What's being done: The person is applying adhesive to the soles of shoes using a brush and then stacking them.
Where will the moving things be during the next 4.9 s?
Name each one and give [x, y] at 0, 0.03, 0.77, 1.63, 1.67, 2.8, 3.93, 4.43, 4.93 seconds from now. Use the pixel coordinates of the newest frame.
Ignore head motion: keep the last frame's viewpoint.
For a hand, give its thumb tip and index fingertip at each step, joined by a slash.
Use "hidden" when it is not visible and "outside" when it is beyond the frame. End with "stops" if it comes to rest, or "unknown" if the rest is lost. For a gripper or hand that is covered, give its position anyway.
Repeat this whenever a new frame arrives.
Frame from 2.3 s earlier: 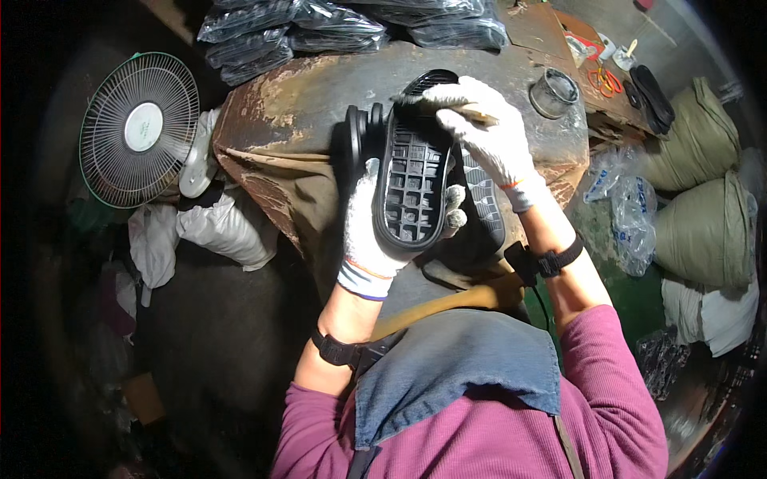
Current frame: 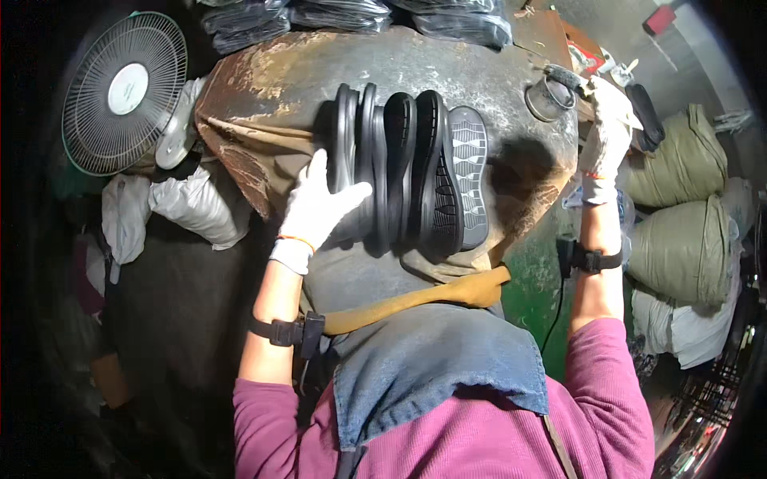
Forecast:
wooden-handled glue brush: [585, 87] [589, 89] [579, 101] [500, 65] [492, 67] [516, 83] [407, 174] [400, 181] [418, 89]
black rubber shoe sole: [342, 162] [342, 159] [273, 129] [439, 151] [436, 152] [431, 152] [392, 121] [366, 93] [314, 223]
left hand: [356, 187]/[316, 155] [357, 191]/[316, 158] [262, 152]/[268, 134] [390, 123]/[456, 148] [390, 123]/[456, 147] [381, 140]/[432, 157] [356, 129]/[412, 119] [333, 125]/[355, 124] [282, 244]/[331, 232]
right hand: [596, 98]/[591, 82] [603, 100]/[599, 85] [584, 98]/[582, 93] [518, 71]/[506, 52] [513, 76]/[500, 58] [506, 89]/[502, 76] [409, 192]/[400, 170] [402, 187]/[395, 165] [411, 92]/[411, 75]

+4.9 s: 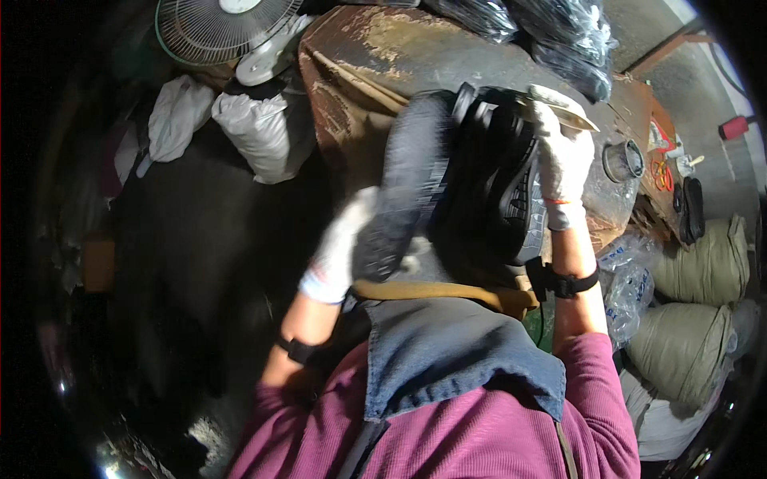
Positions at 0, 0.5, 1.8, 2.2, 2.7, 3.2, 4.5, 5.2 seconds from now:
wooden-handled glue brush: [542, 109] [570, 106] [647, 170] [648, 123] [564, 110] [543, 181] [534, 137] [500, 172]
black rubber shoe sole: [507, 113] [507, 113] [507, 118] [523, 90] [542, 154] [544, 121] [532, 147] [517, 125]
left hand: [364, 189]/[413, 197] [215, 163]/[238, 141] [481, 182]/[464, 118] [447, 81]/[500, 105] [482, 123]/[530, 155] [486, 99]/[503, 108] [469, 129]/[525, 138] [478, 144]/[487, 130]
right hand: [537, 109]/[539, 94] [588, 120]/[582, 102] [651, 173]/[650, 164] [639, 136]/[647, 126] [573, 119]/[570, 103] [550, 187]/[551, 168] [525, 146]/[528, 129] [499, 182]/[499, 163]

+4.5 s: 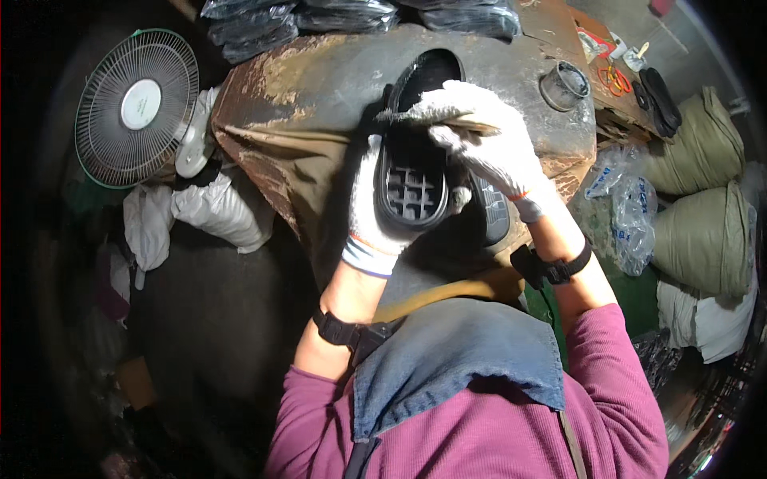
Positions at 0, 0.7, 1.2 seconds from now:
wooden-handled glue brush: [435, 120] [415, 173] [462, 83]
black rubber shoe sole: [416, 144] [406, 120] [259, 280]
left hand: [367, 145]/[428, 124] [385, 154]/[391, 133] [242, 294]/[274, 271]
right hand: [431, 133]/[425, 114] [419, 184]/[411, 164] [469, 78]/[459, 65]

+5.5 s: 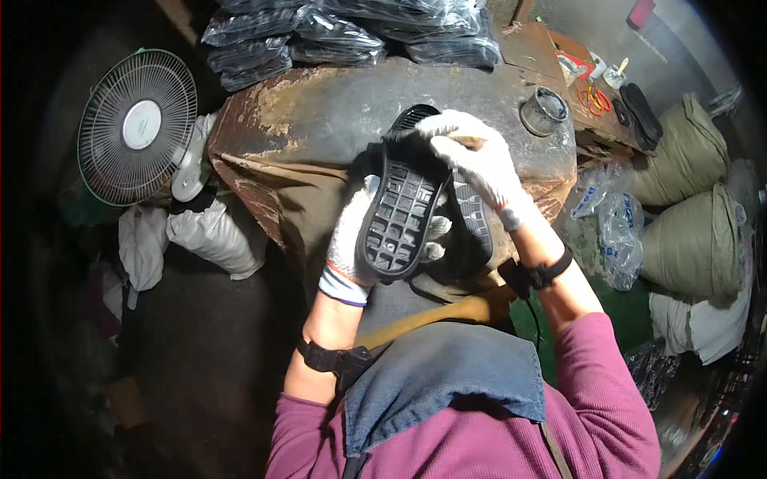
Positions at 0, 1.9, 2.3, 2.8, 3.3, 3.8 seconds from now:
wooden-handled glue brush: [431, 135] [422, 92] [502, 85] [557, 104] [535, 100] [554, 108]
black rubber shoe sole: hidden hidden [352, 207] [337, 206] [355, 214] [350, 168]
black rubber shoe sole: [401, 196] [401, 196] [401, 196] [360, 197] [409, 177] [409, 177]
left hand: [365, 180]/[426, 181] [221, 291]/[205, 269] [380, 226]/[355, 183] [350, 226]/[343, 184] [361, 207]/[360, 187] [330, 178]/[362, 154]
right hand: [437, 147]/[427, 135] [440, 92]/[428, 81] [530, 94]/[520, 78] [557, 107]/[553, 96] [542, 102]/[539, 95] [570, 109]/[560, 99]

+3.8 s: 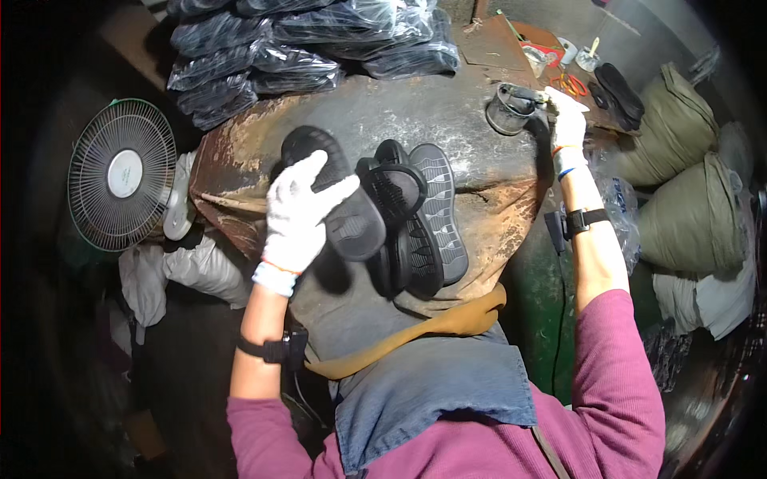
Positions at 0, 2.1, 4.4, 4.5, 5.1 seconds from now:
wooden-handled glue brush: [542, 98] [460, 142] [388, 193] [412, 177] [403, 116]
black rubber shoe sole: [334, 195] [375, 196] [336, 220] [341, 235] hidden
left hand: [317, 207]/[347, 177] [322, 193]/[370, 189] [329, 257]/[328, 250] [333, 257]/[336, 248] [200, 433]/[187, 406]
right hand: [558, 98]/[547, 88] [456, 142]/[450, 136] [379, 205]/[365, 188] [395, 180]/[383, 163] [421, 120]/[407, 105]

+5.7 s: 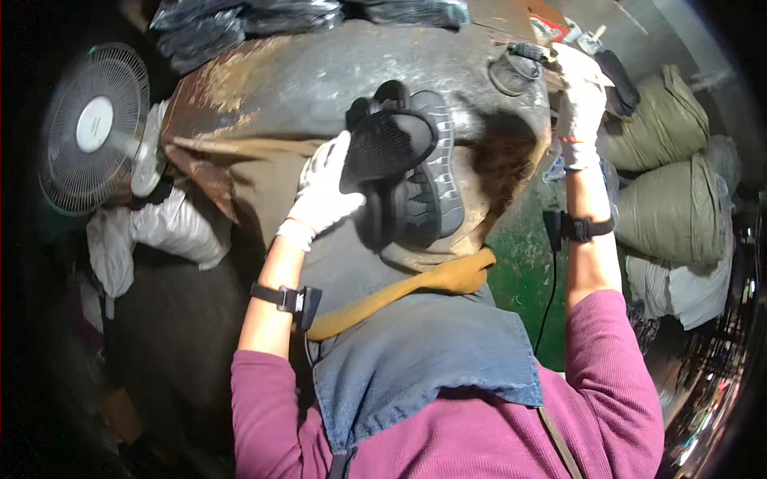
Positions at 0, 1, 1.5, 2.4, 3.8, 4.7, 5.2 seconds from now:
wooden-handled glue brush: [549, 56] [482, 47] [440, 101] [455, 99] [362, 159] [424, 99] [405, 80]
black rubber shoe sole: [383, 148] [394, 120] [394, 140] [376, 148] [349, 152] [363, 180] hidden
left hand: [350, 202]/[338, 140] [345, 117]/[402, 122] [346, 129]/[405, 130] [330, 152]/[376, 154] [300, 162]/[348, 139] [314, 241]/[325, 222] [175, 438]/[161, 407]
right hand: [546, 65]/[543, 47] [496, 54]/[491, 41] [442, 105]/[437, 84] [452, 93]/[447, 79] [369, 176]/[356, 159] [399, 107]/[389, 92] [414, 77]/[406, 66]

